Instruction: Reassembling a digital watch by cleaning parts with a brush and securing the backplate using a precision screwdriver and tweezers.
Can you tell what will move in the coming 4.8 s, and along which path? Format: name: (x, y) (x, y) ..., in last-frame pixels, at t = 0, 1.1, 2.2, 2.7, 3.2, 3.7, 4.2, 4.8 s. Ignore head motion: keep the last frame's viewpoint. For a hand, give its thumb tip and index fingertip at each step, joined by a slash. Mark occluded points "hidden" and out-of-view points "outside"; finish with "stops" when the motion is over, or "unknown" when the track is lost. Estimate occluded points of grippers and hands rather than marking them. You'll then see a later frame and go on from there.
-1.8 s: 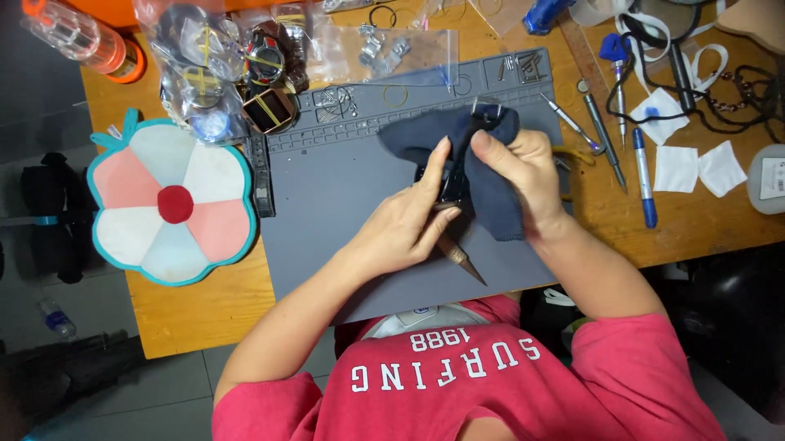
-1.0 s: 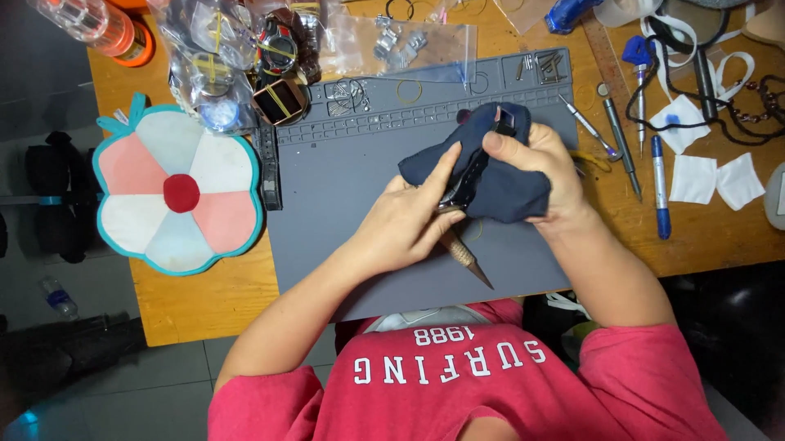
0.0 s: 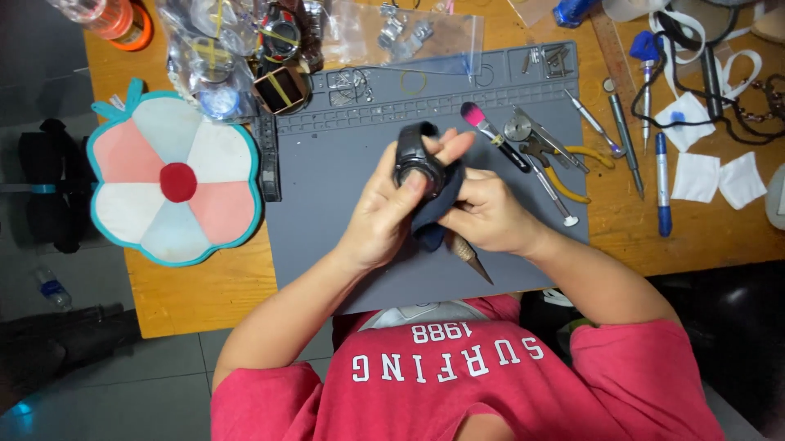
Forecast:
black digital wristwatch: (418, 172) (397, 180) (443, 185) (444, 190) (433, 202) (431, 194) (429, 195) (426, 174)
dark navy cleaning cloth: (439, 206) hidden (736, 102) stops
left hand: (421, 173)/(436, 146) (379, 159)/(387, 137) (408, 142)/(413, 109) (429, 159)/(432, 134) (426, 166)/(432, 120) (421, 162)/(431, 121) (424, 158)/(428, 123) (435, 176)/(438, 143)
right hand: (432, 213)/(429, 204) (668, 65)/(670, 43) (496, 132)/(481, 116) (499, 125)/(477, 114) (483, 146)/(461, 145) (481, 148)/(457, 146) (497, 128)/(470, 131) (439, 181)/(433, 157)

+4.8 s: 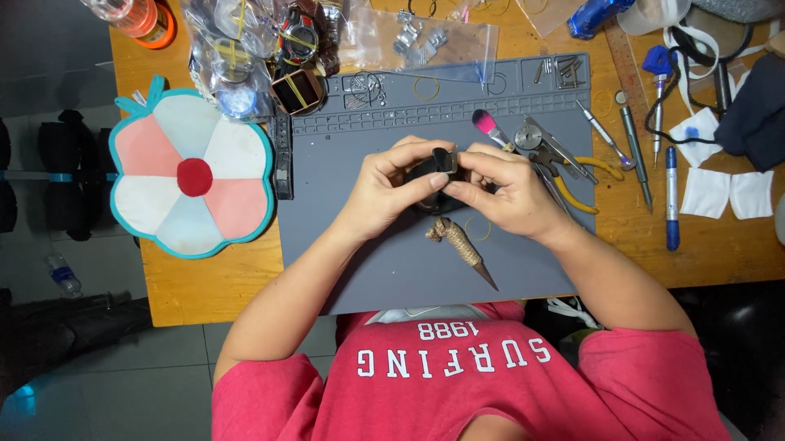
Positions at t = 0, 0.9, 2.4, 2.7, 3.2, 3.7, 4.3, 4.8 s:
black digital wristwatch: (437, 178) (455, 166) (431, 169) (429, 172) (446, 173) (466, 156) (454, 167) (455, 170)
left hand: (446, 181)/(449, 148) (464, 174)/(463, 144) (441, 170)/(439, 177) (443, 172)/(442, 179) (455, 190)/(447, 160) (441, 175)/(440, 147) stops
right hand: (449, 185)/(444, 161) (491, 143)/(488, 148) (457, 173)/(458, 170) (437, 195)/(437, 178) (482, 177)/(483, 145) (502, 157)/(504, 130) (481, 171)/(475, 156) (489, 170)/(477, 161)

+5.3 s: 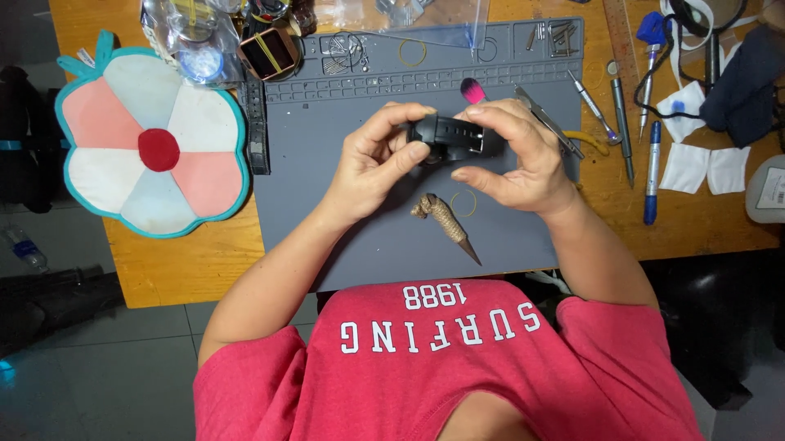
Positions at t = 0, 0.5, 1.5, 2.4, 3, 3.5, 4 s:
black digital wristwatch: (451, 137) (442, 145) (432, 131) (453, 150) (454, 138) (415, 99) (454, 131)
left hand: (424, 140)/(430, 105) (441, 157)/(437, 114) (423, 130)/(427, 108) (453, 164)/(467, 141) (452, 159)/(458, 141) (417, 113)/(423, 103) (453, 155)/(452, 134)
right hand: (454, 167)/(466, 115) (464, 139)/(463, 106) (435, 161)/(434, 134) (463, 130)/(442, 114) (459, 126)/(447, 116) (476, 216)/(477, 215) (711, 398)/(702, 405)

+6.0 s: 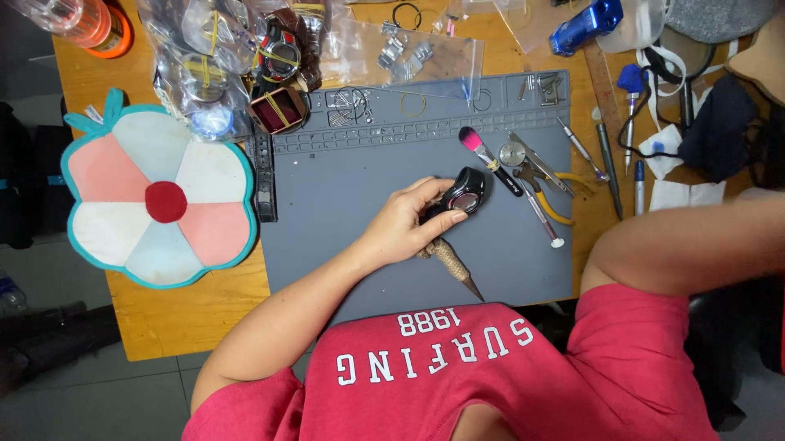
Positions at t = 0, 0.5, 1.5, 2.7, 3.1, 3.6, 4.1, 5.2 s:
black digital wristwatch: (462, 197) (465, 196) (473, 190) (471, 236) (454, 193) (413, 154) (459, 190) (441, 160)
yellow rubber band: hidden hidden hidden (470, 224) (457, 203) (449, 150) (467, 185) (437, 189)
left hand: (460, 216)/(464, 189) (463, 213)/(465, 187) (462, 209)/(468, 179) (468, 255)/(483, 238) (454, 217)/(459, 194) (423, 177)/(417, 155) (455, 215)/(453, 187) (440, 181)/(433, 158)
right hand: (579, 11)/outside (506, 17)/(519, 23) (472, 220)/(464, 173) (482, 248)/(463, 216) (493, 208)/(476, 174) (647, 123)/(562, 102) (621, 148)/(496, 110) (471, 256)/(478, 245)

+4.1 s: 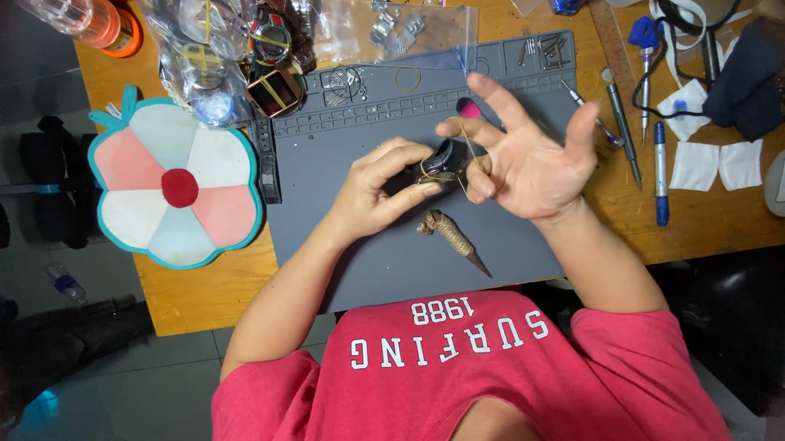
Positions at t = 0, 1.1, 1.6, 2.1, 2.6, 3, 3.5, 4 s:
black digital wristwatch: (439, 164) (421, 135) (406, 139) (297, 102) (329, 107) (393, 141) (425, 156) (425, 156)
yellow rubber band: (451, 159) (422, 164) (426, 155) (304, 110) (323, 105) (377, 145) (401, 162) (409, 165)
yellow rubber band: (407, 77) (407, 77) (407, 77) (407, 77) (400, 88) (437, 95) (496, 107) (496, 136)
left hand: (436, 189)/(433, 161) (422, 157)/(413, 134) (405, 160)/(404, 137) (312, 118)/(311, 102) (341, 119)/(312, 85) (400, 156)/(380, 148) (410, 167)/(430, 147) (428, 177)/(425, 150)
right hand: (597, 106)/(471, 80) (446, 226)/(457, 216) (496, 163)/(472, 155) (515, 93)/(513, 85) (397, 87)/(404, 84) (418, 72)/(422, 75) (506, 89)/(508, 82) (490, 118)/(506, 110)

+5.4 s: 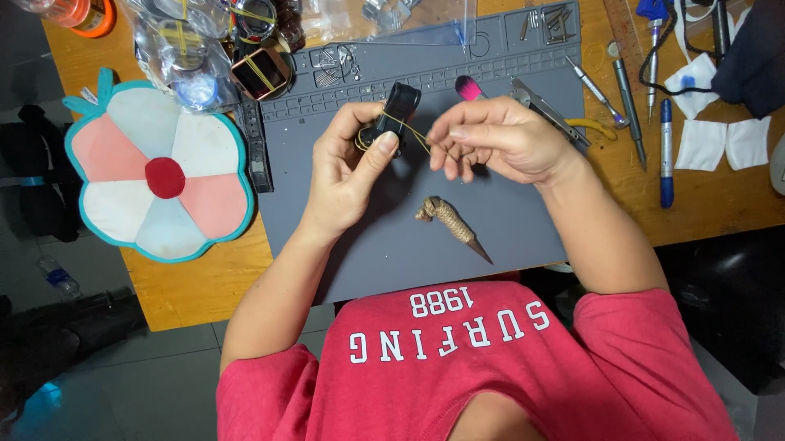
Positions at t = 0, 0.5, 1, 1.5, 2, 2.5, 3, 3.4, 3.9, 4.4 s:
black digital wristwatch: (386, 120) (370, 107) (430, 189) (410, 133) (380, 123) (423, 165) (391, 126) (415, 127) (409, 128) (393, 126)
yellow rubber band: (363, 140) (353, 133) (408, 197) (390, 148) (366, 144) (373, 149) stops
yellow rubber band: (411, 132) (406, 109) (441, 185) (430, 142) (430, 127) (435, 161) (410, 128) (413, 141) (414, 143) (426, 125)
left hand: (389, 134)/(391, 117) (369, 118)/(375, 104) (434, 192)/(440, 196) (415, 146)/(421, 126) (387, 142)/(384, 112) (437, 176)/(428, 147) (410, 146)/(386, 116) (401, 136)/(402, 118) (419, 146)/(409, 121) (400, 135)/(408, 112)
right hand: (453, 129)/(432, 136) (440, 147)/(433, 80) (444, 187)/(432, 163) (450, 185)/(473, 187) (634, 82)/(533, 52) (542, 163)/(476, 78) (433, 168)/(433, 159) (408, 224)/(414, 191) (409, 204)/(414, 180) (607, 89)/(501, 102)

